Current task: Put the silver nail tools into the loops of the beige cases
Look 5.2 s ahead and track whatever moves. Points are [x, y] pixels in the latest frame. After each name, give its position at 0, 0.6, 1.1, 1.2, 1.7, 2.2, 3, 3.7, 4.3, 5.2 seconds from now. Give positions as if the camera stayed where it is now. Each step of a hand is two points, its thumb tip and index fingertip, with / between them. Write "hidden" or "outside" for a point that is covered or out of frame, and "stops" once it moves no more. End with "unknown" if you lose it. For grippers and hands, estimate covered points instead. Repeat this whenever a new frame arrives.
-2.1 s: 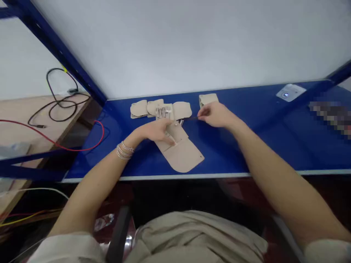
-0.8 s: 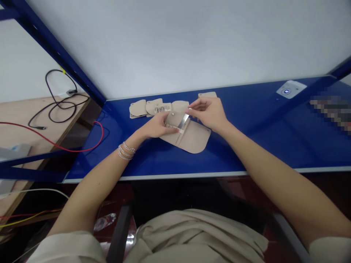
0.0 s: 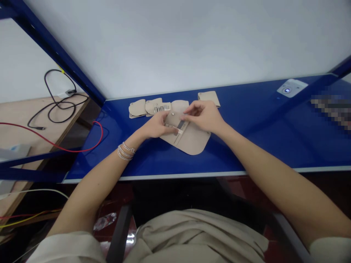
beige manicure case: [185, 134] [183, 132] [183, 133] [177, 126] [164, 102] [175, 118] [179, 146] stops
flat silver nail file: [182, 127] [179, 132] [177, 135] [174, 131] [160, 104] [168, 120] [176, 143] stops
left hand: [180, 131]/[178, 122] [180, 129]/[178, 120] [178, 128]/[177, 119] [174, 124]/[173, 114] [158, 102]/[153, 93] [168, 118]/[167, 106] [176, 140]/[178, 130] unknown

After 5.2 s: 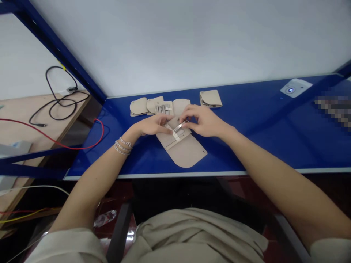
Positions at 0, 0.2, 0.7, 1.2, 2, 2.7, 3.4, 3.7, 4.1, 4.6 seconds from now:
beige manicure case: [181, 145] [181, 145] [182, 144] [182, 144] [183, 144] [183, 144] [178, 159] [178, 157] [180, 147] [180, 148]
flat silver nail file: [177, 142] [177, 142] [177, 142] [177, 142] [177, 142] [177, 142] [173, 155] [173, 153] [176, 141] [175, 143]
silver nail clipper: [179, 127] [179, 128] [178, 129] [177, 131] [174, 133] [173, 135] [171, 147] [171, 145] [174, 135] [173, 137]
silver nail clipper: [175, 123] [175, 123] [175, 123] [175, 123] [175, 123] [175, 123] [175, 123] [179, 122] [185, 121] [180, 126]
right hand: [183, 125]/[180, 125] [183, 125]/[180, 126] [182, 127]/[179, 127] [182, 128]/[179, 128] [179, 128]/[176, 131] [180, 129]/[175, 128] [182, 122]/[176, 116] [180, 125]/[173, 123] [189, 120]/[186, 120] [186, 126]/[181, 126]

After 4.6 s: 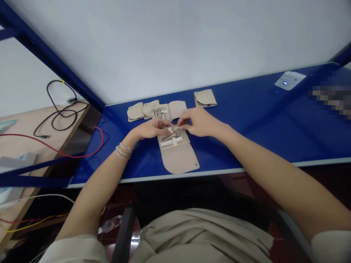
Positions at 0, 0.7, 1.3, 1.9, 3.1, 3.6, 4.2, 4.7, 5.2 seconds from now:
silver nail clipper: [177, 128] [176, 130] [173, 131] [171, 132] [169, 136] stops
slim silver nail tool: hidden hidden hidden hidden hidden [177, 117] [176, 120] [178, 128] [177, 129]
right hand: [182, 127]/[178, 128] [180, 128]/[176, 130] [178, 130]/[175, 131] [176, 130]/[173, 133] [176, 133]/[171, 133] [179, 122]/[170, 118] [182, 121]/[181, 119] [182, 129]/[180, 129] [181, 129]/[179, 128]

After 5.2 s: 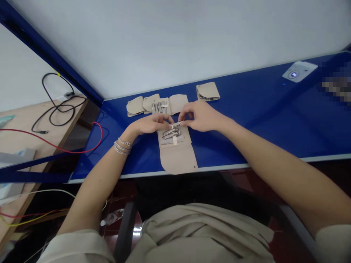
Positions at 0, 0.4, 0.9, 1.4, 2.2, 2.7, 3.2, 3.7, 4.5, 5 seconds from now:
beige manicure case: [177, 148] [177, 148] [178, 149] [178, 149] [178, 148] [178, 149] [175, 147] [170, 140] [170, 131] [169, 132]
flat silver nail file: [173, 142] [173, 142] [173, 142] [173, 142] [173, 142] [173, 142] [173, 142] [164, 135] hidden hidden
silver nail clipper: [171, 136] [171, 136] [171, 136] [171, 136] [171, 136] [171, 136] [171, 136] [165, 131] hidden hidden
silver nail clipper: [169, 132] [169, 132] [169, 132] [169, 132] [169, 132] [169, 132] [169, 132] [165, 127] hidden hidden
slim silver nail tool: [178, 123] [177, 123] [175, 125] [174, 125] [171, 128] [170, 128] [168, 127] [165, 123] hidden hidden
left hand: [174, 130]/[174, 128] [174, 129]/[174, 129] [173, 128]/[175, 128] [172, 128]/[175, 128] [172, 127]/[176, 128] [172, 126]/[175, 127] [171, 124]/[175, 126] [167, 120]/[170, 121] [174, 122]/[171, 122] [173, 122]/[171, 122]
right hand: [182, 123]/[180, 123] [181, 123]/[179, 122] [179, 125]/[177, 125] [179, 125]/[173, 125] [177, 124]/[174, 122] [175, 127]/[173, 124] [190, 141]/[183, 139] [182, 142]/[176, 137] [180, 122]/[180, 119] [178, 124]/[179, 125]

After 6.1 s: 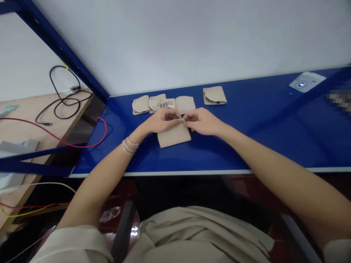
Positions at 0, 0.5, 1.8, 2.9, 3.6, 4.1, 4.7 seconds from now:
beige manicure case: [174, 134] [173, 134] [174, 134] [181, 124] [184, 114] [189, 111] [188, 109]
right hand: [184, 124]/[183, 126] [183, 123]/[182, 124] [182, 124]/[183, 127] [183, 116]/[186, 109] [181, 118]/[181, 113] [181, 118]/[184, 114] [183, 113]/[182, 112]

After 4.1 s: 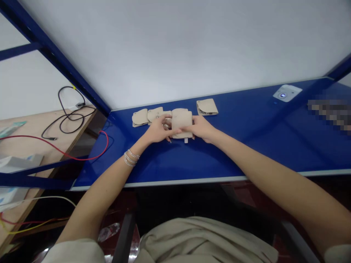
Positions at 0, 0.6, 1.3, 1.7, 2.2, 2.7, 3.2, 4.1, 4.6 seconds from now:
beige manicure case: [182, 124] [181, 123] [196, 109] stops
beige manicure case: [171, 115] [171, 115] [172, 118] [172, 118] [172, 119] [171, 119] [176, 118] [185, 133] [188, 144]
left hand: [182, 133]/[175, 118] [185, 135]/[176, 108] [168, 122]/[160, 109] [161, 121]/[153, 118] [161, 122]/[155, 120] [161, 121]/[155, 120] [165, 119]/[163, 121] [174, 134]/[174, 125] [174, 143]/[175, 132]
right hand: [177, 129]/[180, 125] [178, 125]/[178, 123] [193, 112]/[194, 109] [200, 113]/[205, 107] [188, 121]/[187, 114] [183, 128]/[180, 121] [181, 130]/[177, 120] [192, 113]/[192, 115] [184, 135]/[180, 133]

